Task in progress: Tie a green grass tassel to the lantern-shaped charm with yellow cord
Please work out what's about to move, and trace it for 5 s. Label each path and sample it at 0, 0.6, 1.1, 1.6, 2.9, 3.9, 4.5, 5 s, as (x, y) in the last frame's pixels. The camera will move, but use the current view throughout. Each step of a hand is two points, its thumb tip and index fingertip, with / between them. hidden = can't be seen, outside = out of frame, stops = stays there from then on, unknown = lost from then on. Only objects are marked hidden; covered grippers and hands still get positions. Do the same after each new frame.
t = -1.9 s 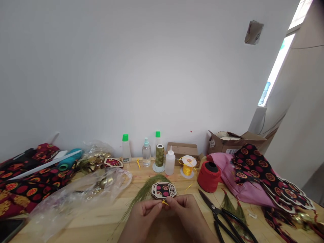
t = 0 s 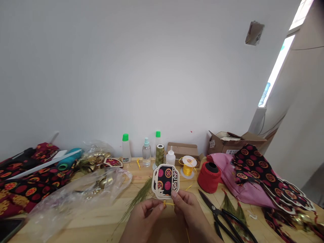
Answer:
lantern-shaped wood and fabric charm: (166, 181) (165, 185) (164, 193) (163, 193) (162, 192) (162, 192) (163, 196) (161, 195)
yellow cord: (166, 204) (167, 202) (166, 205) (161, 204) (160, 204) (162, 214) (163, 215) (164, 213)
left hand: (166, 202)/(168, 209) (166, 199)/(167, 207) (166, 203)/(169, 213) (166, 207)/(168, 216) (162, 204)/(166, 201) (165, 210)/(163, 197) (165, 209)/(159, 203) (165, 206)/(160, 204)
right hand: (172, 191)/(175, 203) (173, 189)/(179, 204) (170, 195)/(172, 208) (161, 210)/(159, 209) (169, 208)/(165, 211) (165, 206)/(162, 212) unknown

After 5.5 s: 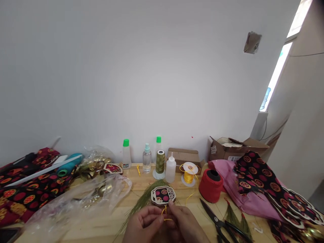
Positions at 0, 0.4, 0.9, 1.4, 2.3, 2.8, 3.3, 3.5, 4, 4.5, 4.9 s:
yellow cord: (165, 213) (167, 214) (163, 214) (164, 215) (164, 215) (162, 213) (170, 224) (170, 217) (169, 219) (167, 212) (167, 213)
left hand: (166, 214)/(162, 214) (166, 213)/(167, 217) (165, 212)/(168, 216) (167, 214)/(170, 217) (165, 218)/(169, 215) (166, 215)/(170, 217) (172, 221)/(176, 221) (170, 220)/(174, 216) (168, 212)/(172, 217) (168, 212)/(173, 215) (168, 214)/(169, 226)
right hand: (167, 196)/(165, 217) (167, 198)/(168, 218) (163, 215)/(165, 228) (169, 211)/(168, 218) (167, 213)/(168, 221) (162, 219)/(163, 229) (170, 203)/(173, 218) (172, 202)/(177, 216) (172, 202)/(175, 214) (171, 202)/(172, 221) (170, 209)/(172, 218)

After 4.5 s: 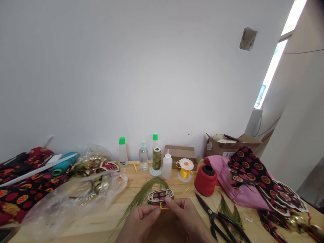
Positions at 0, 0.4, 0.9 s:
left hand: (163, 207)/(168, 210) (163, 209)/(164, 220) (164, 207)/(166, 217)
right hand: (166, 197)/(168, 215) (165, 204)/(167, 212) (166, 198)/(168, 216)

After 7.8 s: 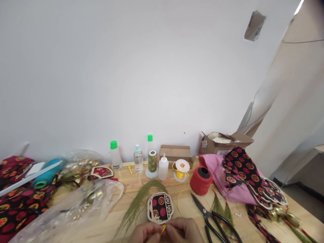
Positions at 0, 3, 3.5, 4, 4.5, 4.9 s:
lantern-shaped wood and fabric charm: hidden (169, 198) (168, 199) (165, 199) (164, 201) (158, 205)
yellow cord: hidden (171, 224) (170, 225) (163, 223) (169, 231) (164, 222)

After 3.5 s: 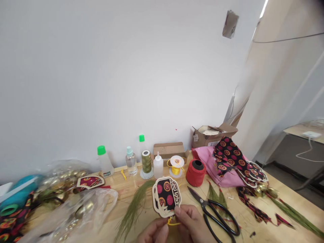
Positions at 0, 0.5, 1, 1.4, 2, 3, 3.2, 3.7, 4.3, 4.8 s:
lantern-shaped wood and fabric charm: (167, 196) (163, 197) (163, 199) (157, 205) (159, 207) (159, 209) stops
yellow cord: (171, 222) (163, 222) (170, 229) (165, 221) (162, 217) (164, 218) stops
right hand: (178, 208)/(176, 224) (170, 213)/(177, 226) (172, 213)/(176, 224) (166, 205)/(165, 221) (165, 215)/(166, 222) (166, 214)/(165, 221) (166, 219)/(164, 223) (167, 220)/(166, 225) (167, 215)/(166, 221) (165, 226)/(159, 219)

